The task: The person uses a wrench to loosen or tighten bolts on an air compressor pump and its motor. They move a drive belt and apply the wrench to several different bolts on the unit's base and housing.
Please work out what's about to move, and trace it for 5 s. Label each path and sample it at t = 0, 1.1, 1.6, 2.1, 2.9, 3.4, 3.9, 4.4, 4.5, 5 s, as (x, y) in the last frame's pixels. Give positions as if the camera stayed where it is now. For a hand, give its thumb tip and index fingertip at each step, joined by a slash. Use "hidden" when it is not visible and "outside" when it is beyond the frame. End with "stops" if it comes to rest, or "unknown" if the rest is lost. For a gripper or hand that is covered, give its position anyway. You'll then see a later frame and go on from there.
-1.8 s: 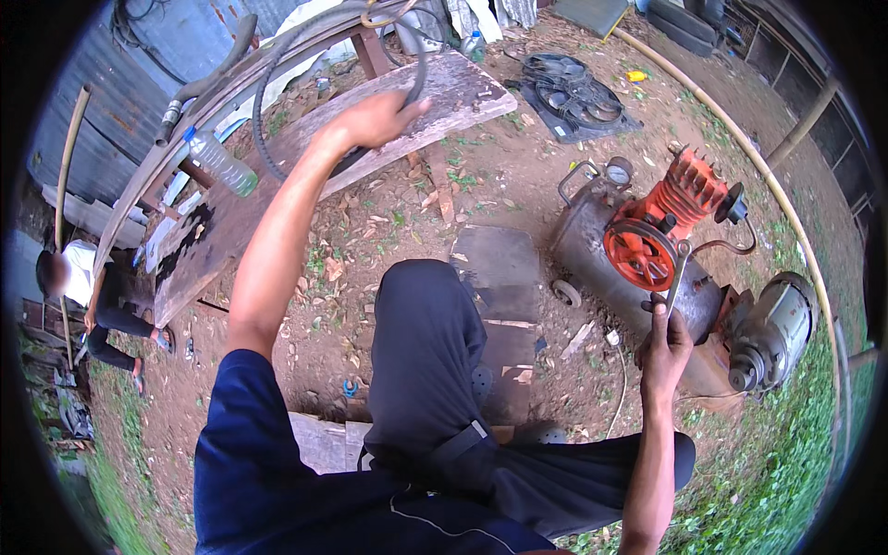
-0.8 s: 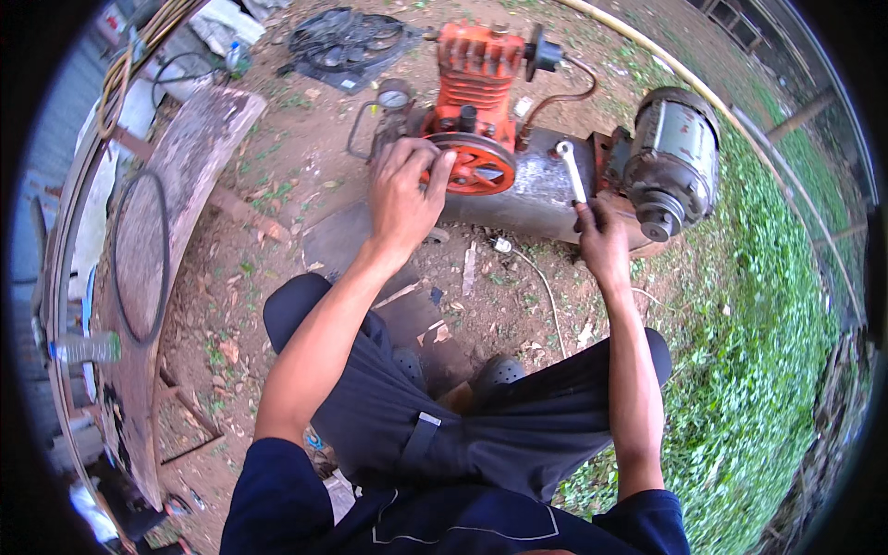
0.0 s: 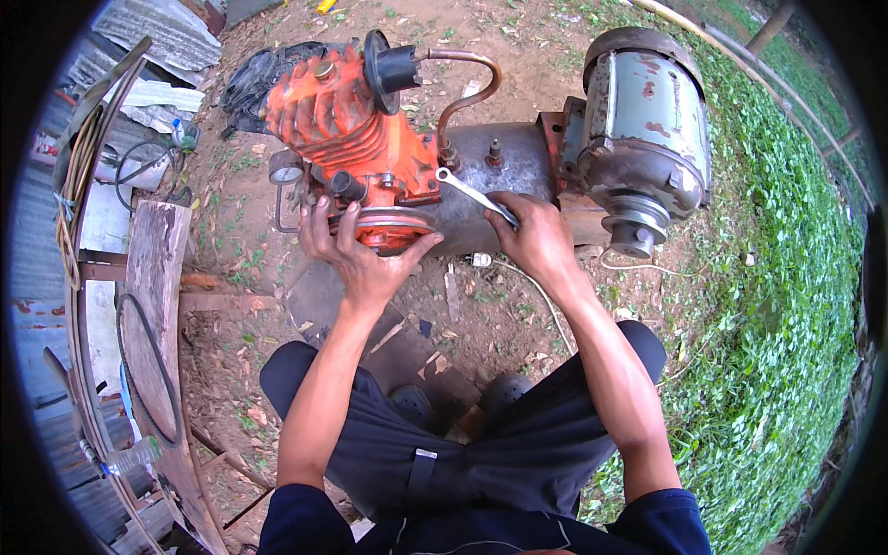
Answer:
silver combination wrench: (491, 205) (480, 208) (482, 210) (476, 224) (435, 237) (448, 237) (457, 235) (491, 196) (495, 186) (494, 212)
right hand: (492, 215)/(493, 198) (480, 216)/(487, 208) (481, 217)/(498, 217) (474, 227)/(476, 256) (430, 239)/(435, 227) (439, 244)/(446, 226) (446, 242)/(459, 228) (507, 205)/(498, 191) (511, 194)/(503, 183) (503, 219)/(505, 217)

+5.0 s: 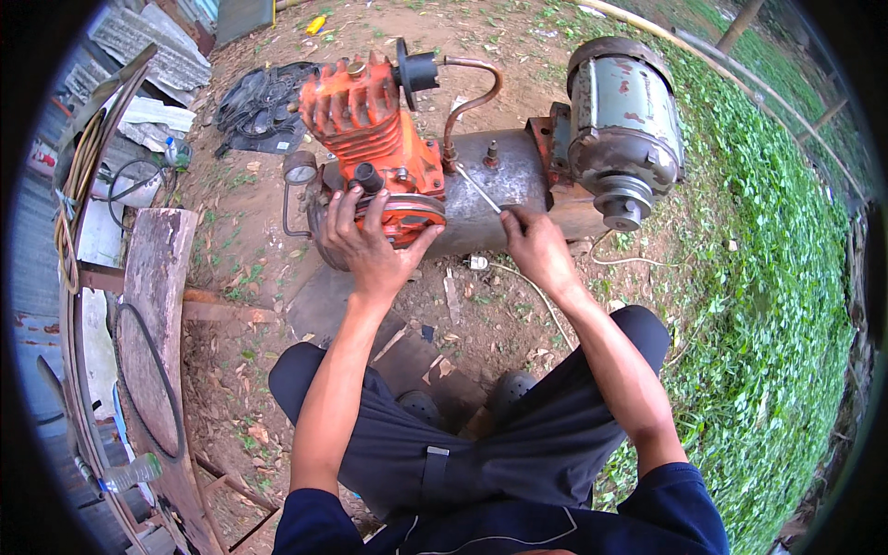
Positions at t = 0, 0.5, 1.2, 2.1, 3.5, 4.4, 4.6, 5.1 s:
silver combination wrench: (495, 208) (451, 238) (437, 241) (481, 215) (442, 243) (454, 233) (457, 233) (494, 195)
right hand: (505, 214)/(505, 214) (448, 241)/(451, 247) (435, 233)/(434, 238) (473, 221)/(495, 224) (440, 244)/(445, 245) (448, 229)/(451, 247) (451, 235)/(457, 256) (527, 206)/(527, 195)

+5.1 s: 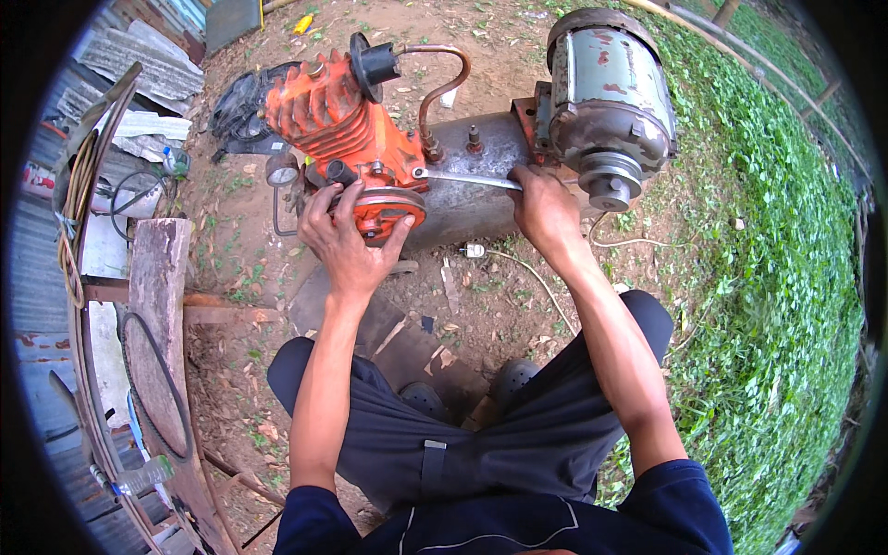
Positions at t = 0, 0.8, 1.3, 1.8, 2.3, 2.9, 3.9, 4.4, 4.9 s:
silver combination wrench: (479, 180) (471, 199) (447, 226) (445, 227) (479, 187) (487, 162) (431, 230) (437, 228) (476, 190)
right hand: (514, 189)/(514, 178) (490, 214)/(492, 235) (460, 248)/(452, 274) (456, 252)/(450, 279) (521, 183)/(513, 199) (539, 168)/(526, 171) (439, 268)/(427, 279) (447, 262)/(437, 282) (510, 199)/(512, 209)

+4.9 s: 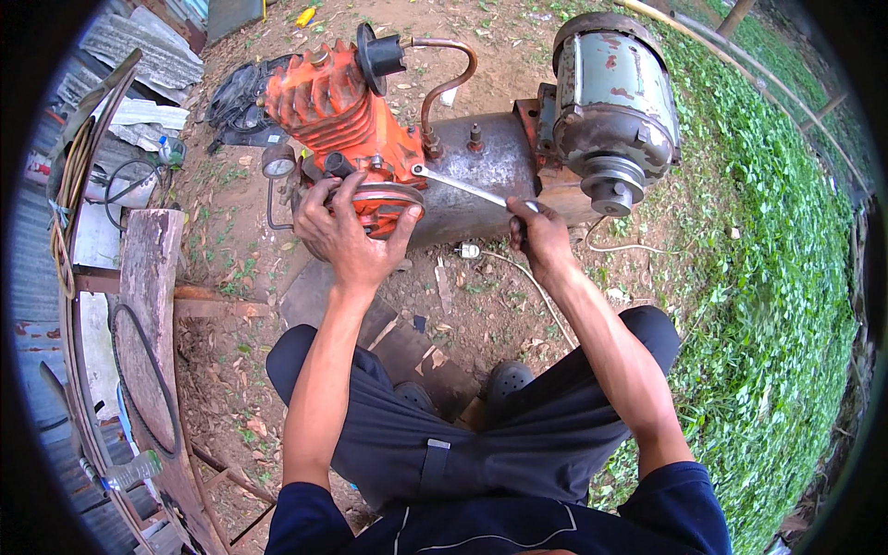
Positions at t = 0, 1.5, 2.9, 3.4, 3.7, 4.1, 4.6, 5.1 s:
silver combination wrench: (475, 190) (454, 213) (445, 222) (443, 224) (443, 224) (462, 218) (477, 182) (481, 169)
right hand: (509, 200)/(510, 210) (488, 244)/(483, 237) (462, 259)/(454, 277) (450, 245)/(453, 210) (446, 248)/(443, 209) (460, 241)/(459, 202) (504, 195)/(498, 179) (499, 178)/(498, 163)

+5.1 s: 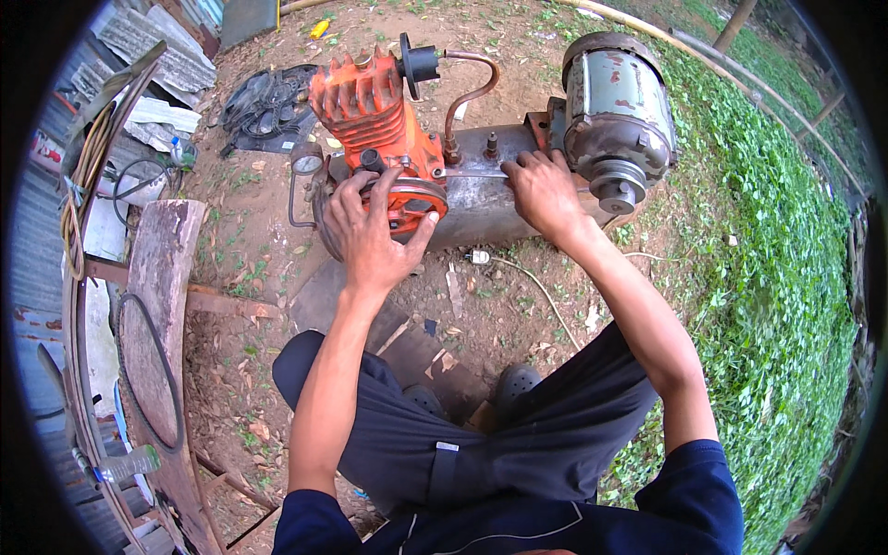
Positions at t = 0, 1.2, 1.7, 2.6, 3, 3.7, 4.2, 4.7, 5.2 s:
silver combination wrench: (494, 175) (431, 232) (441, 231) (478, 205) (490, 177) (460, 227) (438, 233) (458, 221) (489, 179)
right hand: (510, 183)/(510, 170) (425, 245)/(424, 243) (434, 238)/(431, 235) (489, 214)/(483, 196) (508, 188)/(498, 168) (456, 227)/(455, 231) (436, 227)/(437, 226) (453, 220)/(453, 221) (502, 189)/(497, 177)

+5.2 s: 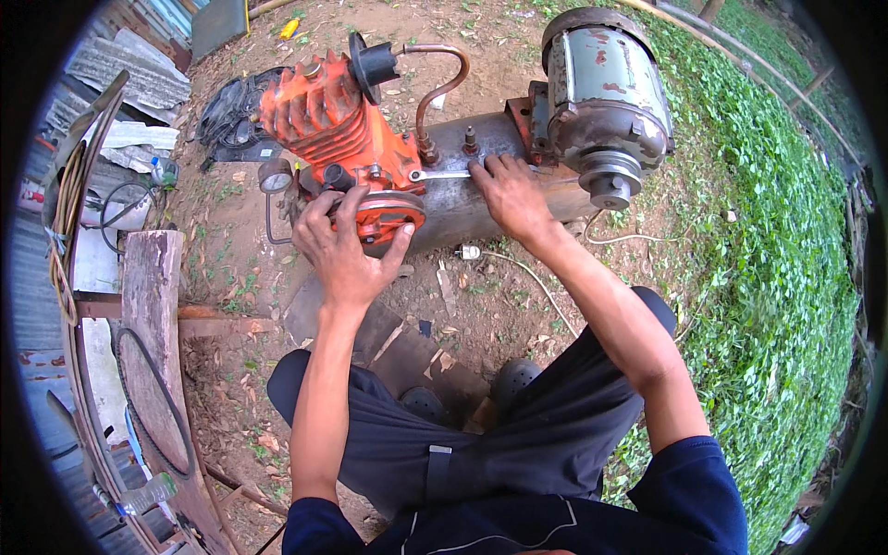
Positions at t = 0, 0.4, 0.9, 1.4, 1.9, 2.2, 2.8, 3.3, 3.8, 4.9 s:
silver combination wrench: (472, 173) (480, 192) (428, 230) (430, 231) (467, 194) (470, 171) (446, 227) (433, 230) (466, 175) (425, 233)
right hand: (486, 183)/(480, 170) (482, 202)/(491, 201) (424, 231)/(424, 239) (424, 228)/(430, 229) (466, 200)/(472, 195) (480, 177)/(480, 171) (440, 223)/(441, 229) (426, 222)/(428, 225) (477, 178)/(469, 172) (421, 226)/(424, 228)

